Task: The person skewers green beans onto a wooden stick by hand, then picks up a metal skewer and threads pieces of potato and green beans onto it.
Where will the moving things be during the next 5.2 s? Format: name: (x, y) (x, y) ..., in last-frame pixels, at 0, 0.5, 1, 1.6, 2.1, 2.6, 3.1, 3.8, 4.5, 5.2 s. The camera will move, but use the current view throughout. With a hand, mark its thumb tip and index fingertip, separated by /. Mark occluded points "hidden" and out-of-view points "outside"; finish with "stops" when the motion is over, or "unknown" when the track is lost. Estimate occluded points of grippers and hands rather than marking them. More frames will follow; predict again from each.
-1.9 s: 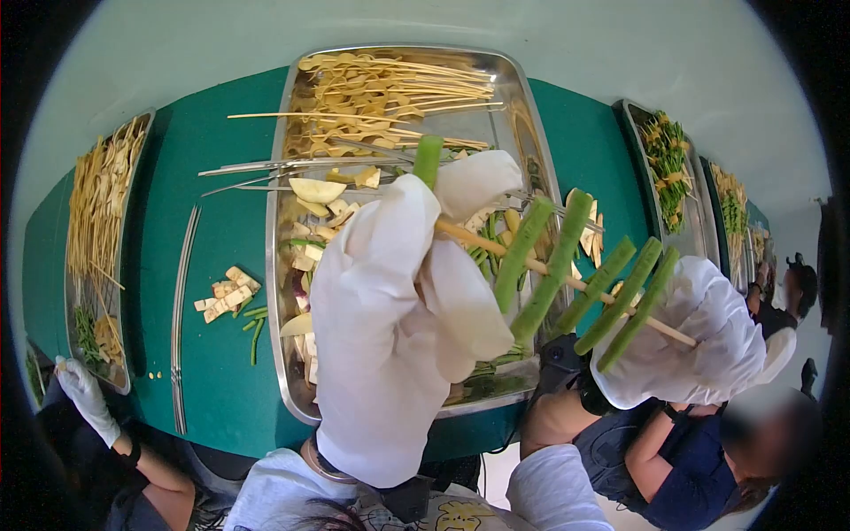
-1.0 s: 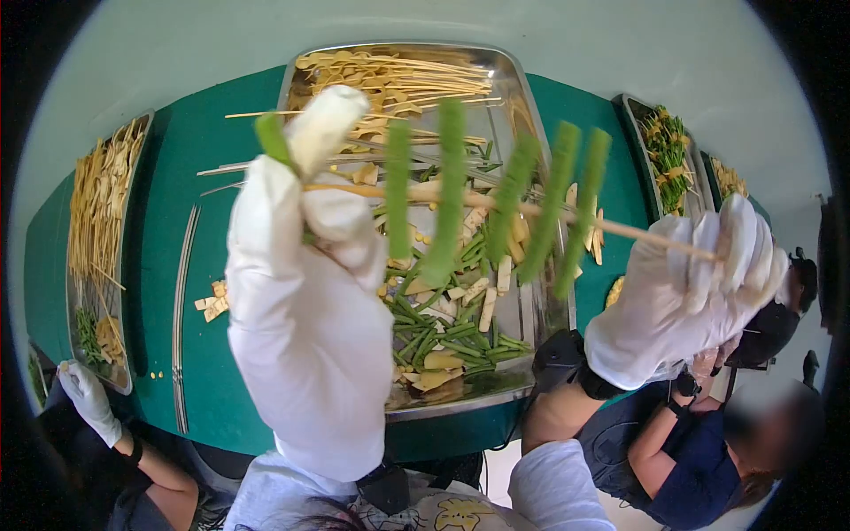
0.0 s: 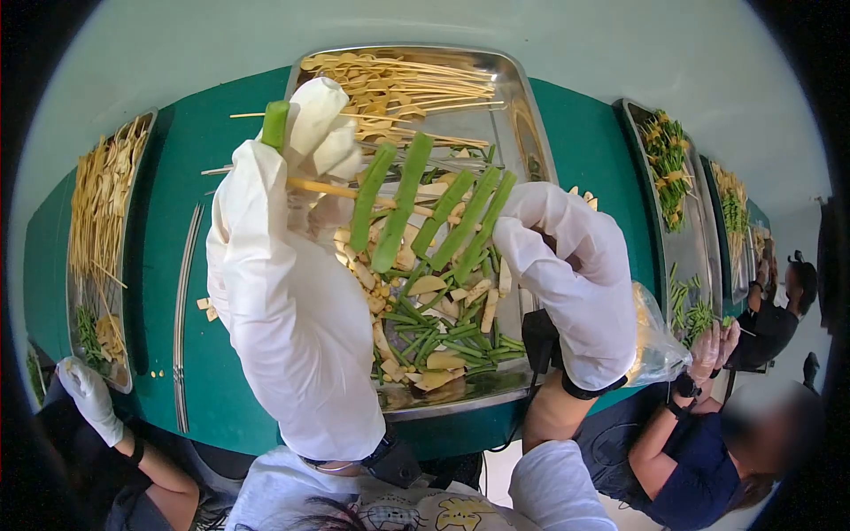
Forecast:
wooden skewer with green beans: (432, 212) (431, 220) (492, 189) (475, 200) (456, 207) (458, 208) (460, 208) (465, 212) stops
green bean piece: (271, 153) (267, 160) (386, 138) (367, 140) (334, 151) (336, 150) (339, 147) stops
left hand: (238, 232)/(247, 146) (245, 233)/(247, 138) (353, 177)/(372, 105) (348, 159)/(368, 101) (297, 197)/(328, 129) (308, 188)/(345, 124) (308, 155)/(342, 116) (304, 170)/(354, 108) (326, 176)/(323, 140) (326, 193)/(317, 144)
right hand: (503, 238)/(502, 237) (509, 246)/(521, 240) (555, 220)/(561, 226) (547, 233)/(552, 236) (544, 247)/(554, 240) (545, 247)/(558, 241) (543, 247)/(555, 233) (540, 256)/(557, 247) stops

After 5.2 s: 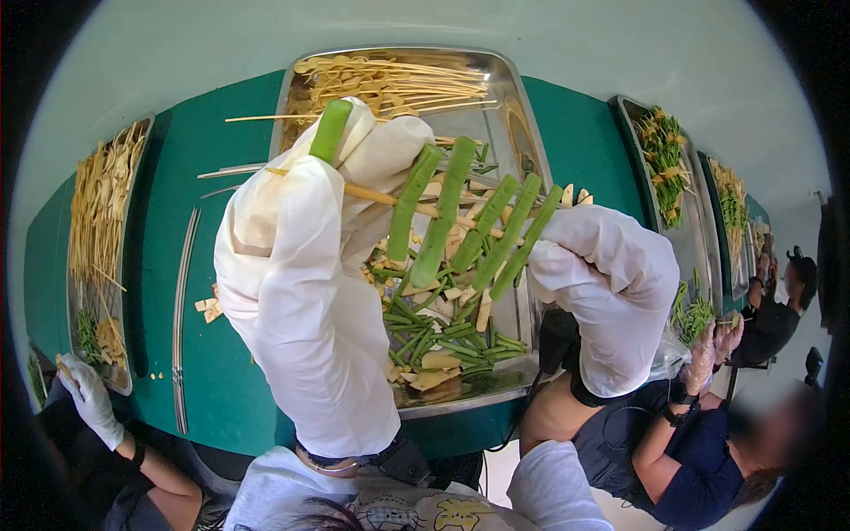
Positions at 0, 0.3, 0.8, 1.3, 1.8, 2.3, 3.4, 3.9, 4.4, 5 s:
left hand: (304, 196)/(298, 148) (300, 174)/(301, 139) (290, 186)/(307, 134) (291, 196)/(299, 143) (305, 185)/(305, 140) (302, 210)/(290, 153) (289, 235)/(312, 139) (288, 207)/(317, 136) (285, 220)/(302, 145) (298, 206)/(312, 140)

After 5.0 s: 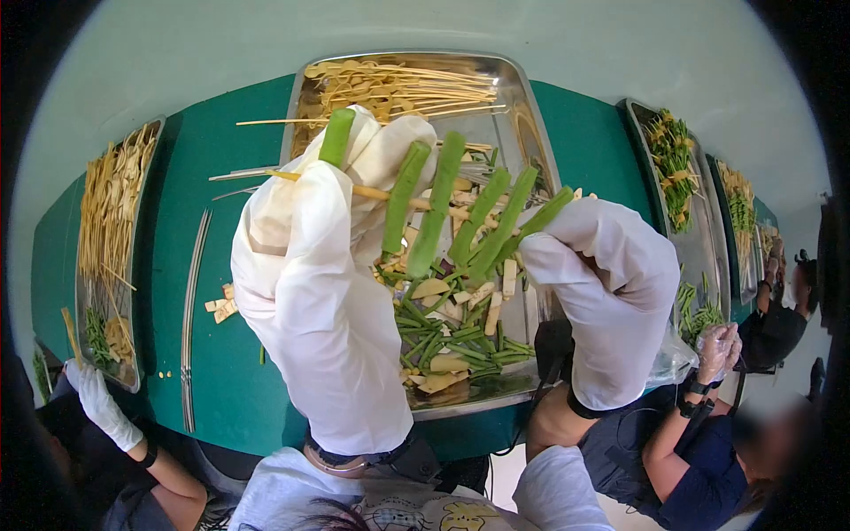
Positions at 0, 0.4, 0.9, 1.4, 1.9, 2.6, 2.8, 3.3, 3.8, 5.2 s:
wooden skewer with green beans: (441, 208) (442, 205) (442, 216) (445, 209) (442, 218) (439, 212) (434, 208) (457, 196) (442, 208) (419, 216)
green bean piece: (331, 161) (328, 161) (342, 160) (352, 161) (356, 161) (360, 164) (355, 161) (380, 150) (352, 158) (326, 182)
left hand: (309, 204)/(322, 142) (307, 208)/(308, 149) (314, 207)/(321, 148) (327, 202)/(345, 145) (324, 206)/(346, 141) (339, 212)/(367, 139) (327, 209)/(362, 136) (355, 184)/(376, 133) (349, 179)/(377, 127) (219, 185)/(366, 113)
right hand: (521, 253)/(545, 250) (526, 243)/(558, 226) (517, 260)/(544, 253) (525, 253)/(551, 250) (528, 256)/(536, 274) (514, 257)/(536, 236) (508, 252)/(526, 228) (524, 237)/(556, 251) (500, 248)/(533, 262) (475, 248)/(507, 267)

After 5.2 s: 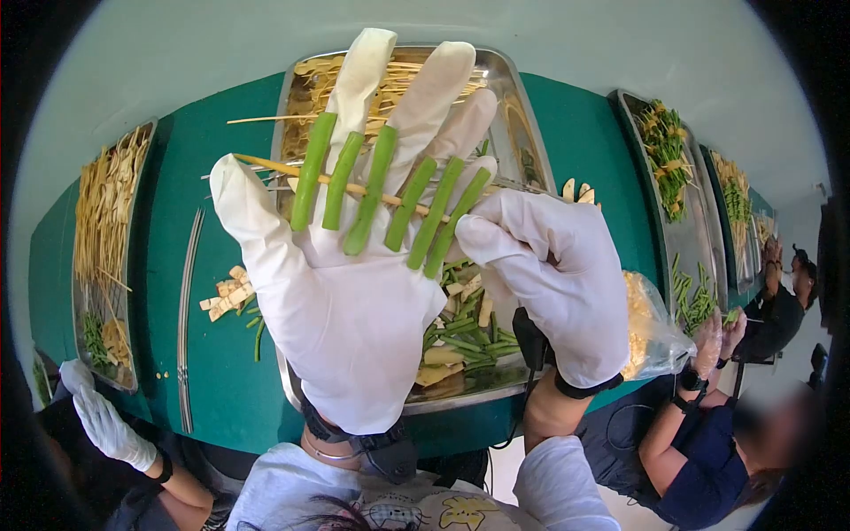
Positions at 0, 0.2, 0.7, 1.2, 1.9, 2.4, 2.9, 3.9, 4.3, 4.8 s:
wooden skewer with green beans: (405, 204) (392, 200) (404, 188) (517, 92) (488, 202) (540, 268) (520, 258) (462, 274) (440, 316) (416, 293)
green bean piece: (312, 173) (297, 172) (329, 177) (465, 50) (449, 190) (502, 264) (483, 255) (418, 280) (397, 330) (356, 325)
left hand: (206, 178)/(351, 105) (204, 177)/(329, 70) (255, 163)/(360, 78) (313, 171)/(336, 89) (446, 290)/(456, 277) (485, 341)/(501, 318) (489, 338)/(496, 327) (390, 358)/(400, 318) (398, 353)/(396, 286) (383, 335)/(384, 319)
right hand: (462, 235)/(496, 255) (459, 231)/(497, 254) (478, 203)/(495, 221) (581, 164)/(575, 156) (590, 240)/(570, 218) (611, 288)/(598, 275) (602, 274)/(585, 267) (560, 286)/(530, 277) (538, 304)/(509, 297) (527, 320)/(505, 285)

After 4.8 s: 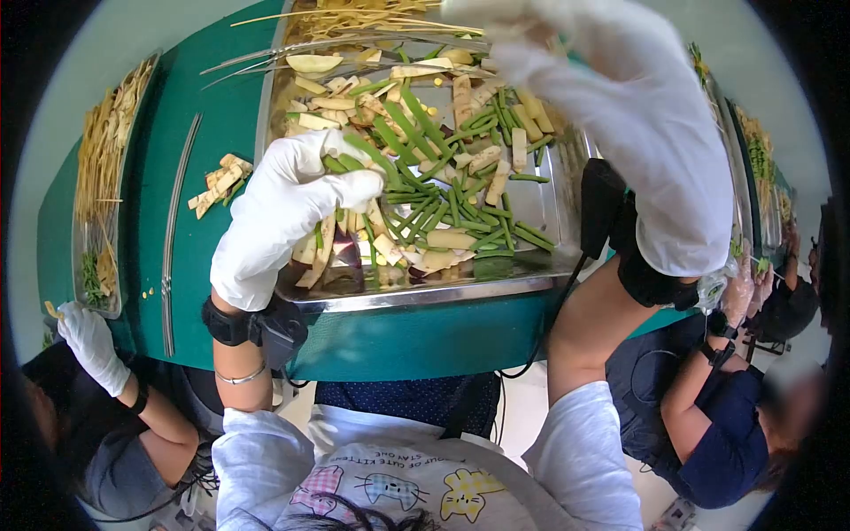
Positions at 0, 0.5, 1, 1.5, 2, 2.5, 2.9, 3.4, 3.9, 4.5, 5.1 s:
wooden skewer with green beans: (414, 130) (401, 122) (602, 201) (590, 212) (560, 204) (592, 198) (554, 215) (551, 214) (553, 199) (542, 197) (540, 198)
green bean piece: (340, 169) (348, 177) (485, 230) (494, 219) (474, 221) (502, 209) (457, 218) stops
left hand: (372, 180)/(375, 165) (381, 192)/(396, 169) (408, 241)/(453, 224) (396, 217)/(420, 197) (407, 233)/(440, 219) (396, 216)/(413, 209) (388, 218)/(412, 213) (380, 218)/(410, 210) (399, 225)/(418, 219) (398, 227)/(419, 218) (403, 223)/(425, 210)
right hand: (543, 34)/(506, 6) (452, 78)/(419, 54) (641, 178)/(583, 180) (618, 191)/(572, 198) (590, 175)/(550, 192) (625, 169)/(582, 180) (589, 189)/(543, 199) (578, 184)/(537, 201) (593, 175)/(550, 186) (559, 174)/(538, 187) (549, 182)/(529, 187)

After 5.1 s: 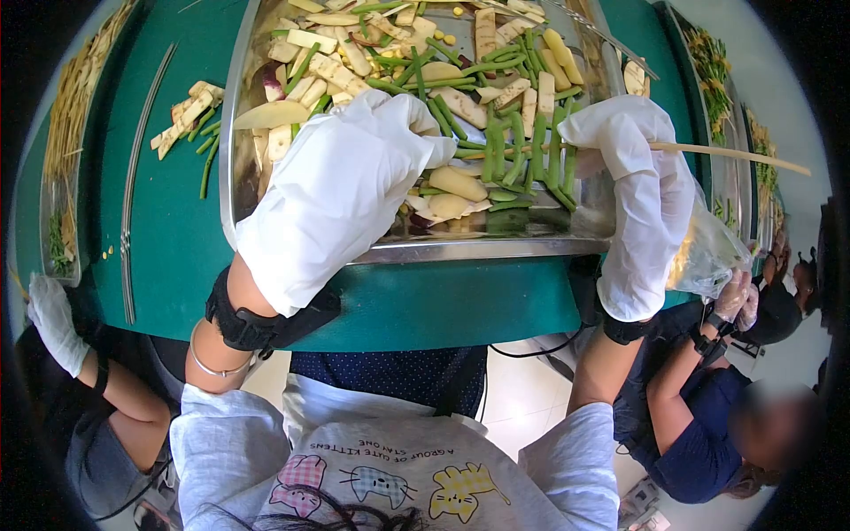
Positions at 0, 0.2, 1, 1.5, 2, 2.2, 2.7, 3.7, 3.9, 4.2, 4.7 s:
left hand: (407, 160)/(437, 146) (410, 162)/(439, 148) (406, 164)/(443, 149) (409, 167)/(444, 154) (419, 169)/(445, 152) (438, 166)/(431, 158) (431, 166)/(434, 151) (426, 168)/(436, 150) (432, 166)/(435, 151) (428, 167)/(440, 149) (416, 169)/(443, 147)
right hand: (614, 127)/(581, 130) (595, 128)/(569, 133) (581, 128)/(548, 112) (597, 133)/(569, 110) (587, 132)/(561, 111) (588, 131)/(562, 111) (589, 131)/(567, 106) (583, 131)/(565, 105) (580, 129)/(562, 105) (572, 130)/(550, 121) (555, 127)/(543, 117)

